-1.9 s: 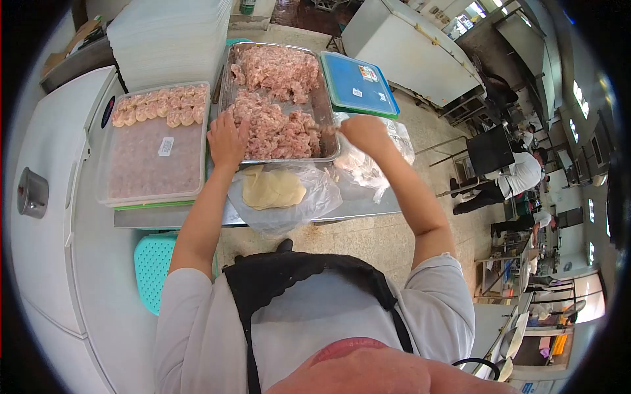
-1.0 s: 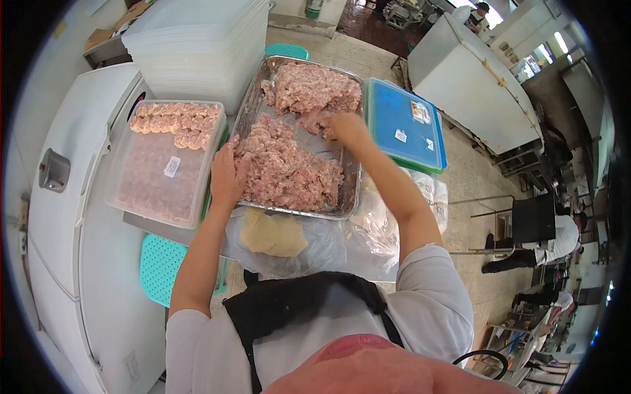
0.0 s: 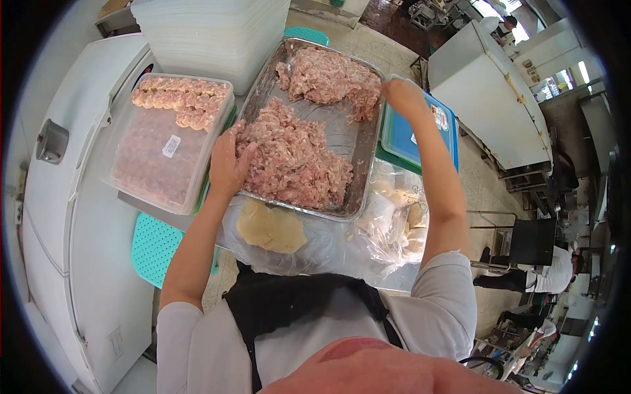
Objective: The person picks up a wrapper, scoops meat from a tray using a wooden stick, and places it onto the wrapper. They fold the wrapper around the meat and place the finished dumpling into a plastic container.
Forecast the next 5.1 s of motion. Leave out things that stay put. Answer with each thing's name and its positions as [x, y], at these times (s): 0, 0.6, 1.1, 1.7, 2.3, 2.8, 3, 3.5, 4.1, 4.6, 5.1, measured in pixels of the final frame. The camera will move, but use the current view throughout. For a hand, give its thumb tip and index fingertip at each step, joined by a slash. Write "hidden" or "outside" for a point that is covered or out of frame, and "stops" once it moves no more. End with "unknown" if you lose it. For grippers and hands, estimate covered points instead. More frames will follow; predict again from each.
flat wooden stick: [375, 97] [353, 85] [318, 131] [331, 73] [326, 112] [349, 144] [334, 94] [339, 170] [358, 186] [327, 173] [389, 109]
ground meat filling: [303, 135] [302, 137] [303, 138] [301, 136] [298, 147] [292, 153] [287, 153] [291, 157] [288, 167] [293, 161] [306, 159]
right hand: [382, 88]/[386, 89] [353, 74]/[362, 77] [327, 132]/[336, 137] [335, 77]/[342, 79] [339, 110]/[345, 114] [370, 136]/[384, 141] [348, 90]/[368, 93] [347, 173]/[352, 176] [378, 187]/[395, 190] [342, 181]/[345, 180] [398, 111]/[408, 117]

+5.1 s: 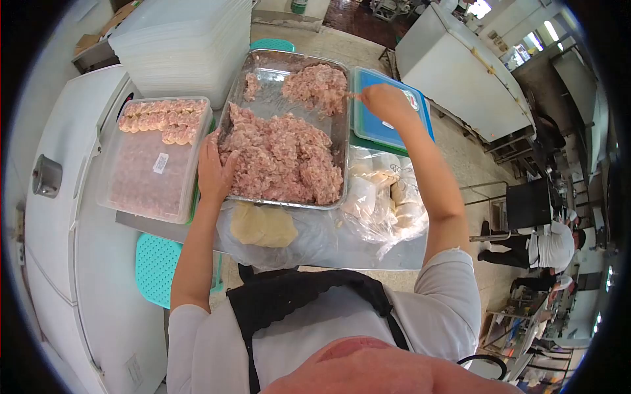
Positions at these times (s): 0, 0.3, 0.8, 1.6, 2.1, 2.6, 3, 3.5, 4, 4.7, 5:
flat wooden stick: [352, 96] [353, 69] [310, 102] [288, 108] [298, 108] [249, 88] [281, 113] [257, 96] [259, 145] [284, 136] [293, 166]
ground meat filling: [283, 153] [281, 155] [280, 156] [278, 153] [273, 150] [278, 151] [269, 151] [277, 150] [269, 155] [276, 153] [273, 151]
left hand: [238, 149]/[218, 127] [236, 149]/[215, 128] [235, 150]/[216, 130] [229, 149]/[213, 131] [229, 150]/[214, 131] [228, 151]/[213, 130] stops
right hand: [359, 96]/[371, 99] [366, 70]/[370, 72] [326, 98]/[329, 101] [293, 105]/[300, 106] [307, 108]/[320, 108] [260, 88]/[262, 89] [288, 108]/[307, 110] [264, 92]/[270, 91] [276, 140]/[277, 138] [307, 140]/[310, 139] [297, 168]/[307, 165]

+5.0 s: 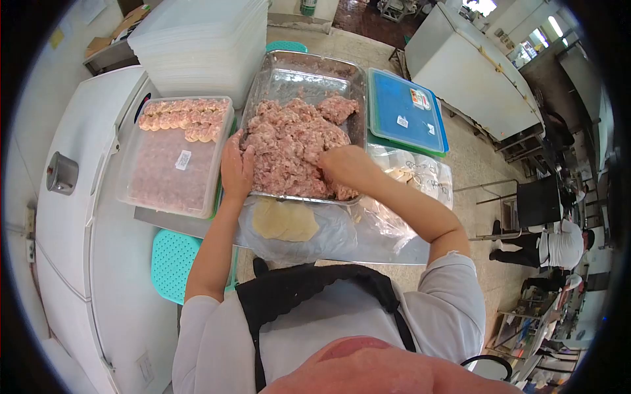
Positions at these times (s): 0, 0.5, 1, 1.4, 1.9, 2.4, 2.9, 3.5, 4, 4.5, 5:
flat wooden stick: [315, 163] [335, 110] [314, 110] [340, 158] [350, 141] [346, 141] [347, 164] [358, 177] [346, 196] [360, 108] [340, 137]
right hand: [320, 164]/[329, 161] [347, 105]/[351, 107] [318, 109]/[324, 110] [341, 161]/[354, 162] [358, 142]/[367, 145] [368, 143]/[379, 151] [365, 165]/[383, 169] [376, 192]/[374, 190] [353, 205]/[354, 203] [384, 113]/[385, 116] [355, 134]/[360, 135]

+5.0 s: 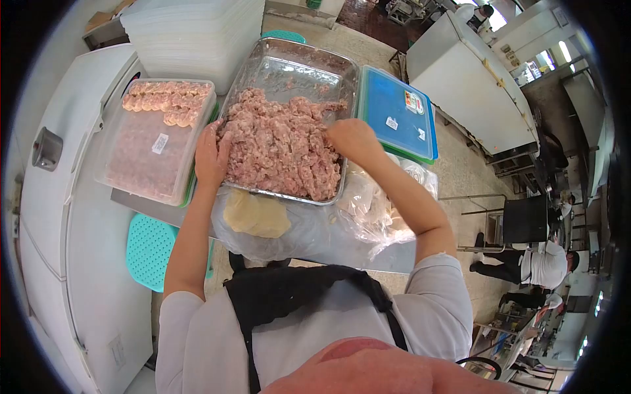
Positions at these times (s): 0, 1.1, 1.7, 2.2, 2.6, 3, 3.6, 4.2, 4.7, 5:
flat wooden stick: [321, 133] [331, 119] [340, 89] [332, 88] [330, 103] [317, 89] [286, 85] [260, 101] [265, 96] [283, 97]
right hand: [337, 131]/[343, 132] [353, 118]/[356, 118] [355, 92]/[358, 94] [341, 94]/[342, 95] [337, 104]/[339, 104] [324, 95]/[325, 96] [306, 81]/[308, 81] [284, 86]/[295, 84] [289, 84]/[295, 85] [301, 90]/[303, 91]

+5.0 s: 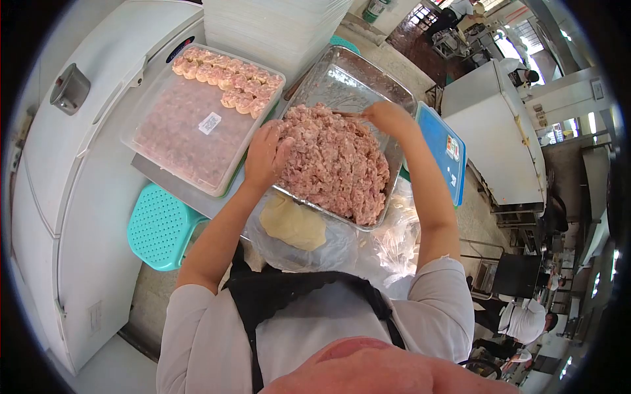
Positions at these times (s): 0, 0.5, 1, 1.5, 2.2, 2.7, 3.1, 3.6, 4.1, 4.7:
flat wooden stick: [350, 114] [356, 90] [349, 89] [378, 101] [407, 99] [400, 89] [396, 90] [405, 120] [400, 181] [384, 234]
left hand: [289, 139]/[283, 123] [289, 139]/[283, 124] [290, 139]/[287, 124] [293, 139]/[292, 126] [295, 136]/[295, 126] [295, 136]/[294, 127] [294, 136]/[294, 128] [296, 136]/[294, 128] [300, 140]/[299, 126] [302, 145]/[299, 126]
right hand: [369, 114]/[370, 115] [369, 97]/[368, 99] [369, 96]/[363, 95] [388, 114]/[384, 112] [417, 111]/[414, 108] [411, 102]/[409, 99] [406, 101]/[404, 101] [421, 125]/[418, 125] [408, 201]/[406, 204] [386, 258]/[387, 255]

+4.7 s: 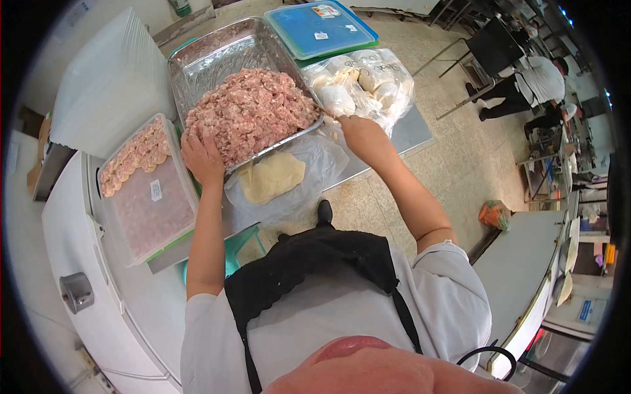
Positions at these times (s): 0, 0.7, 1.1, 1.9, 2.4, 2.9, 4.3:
flat wooden stick: [326, 112] [306, 108] [307, 116] [302, 87] [305, 89] [242, 123] [241, 150]
yellow dumpling wrapper: hidden hidden hidden [270, 173] [254, 173] [225, 187] [224, 175]
left hand: [209, 131]/[196, 125] [222, 130]/[199, 121] [219, 129]/[197, 117] [279, 177]/[271, 167] [250, 172]/[244, 165] [216, 186]/[220, 181] [208, 173]/[215, 168]
right hand: [349, 125]/[349, 123] [333, 129]/[331, 118] [325, 115]/[336, 117] [325, 75]/[337, 66] [312, 78]/[321, 70] [272, 104]/[273, 101] [260, 140]/[267, 142]

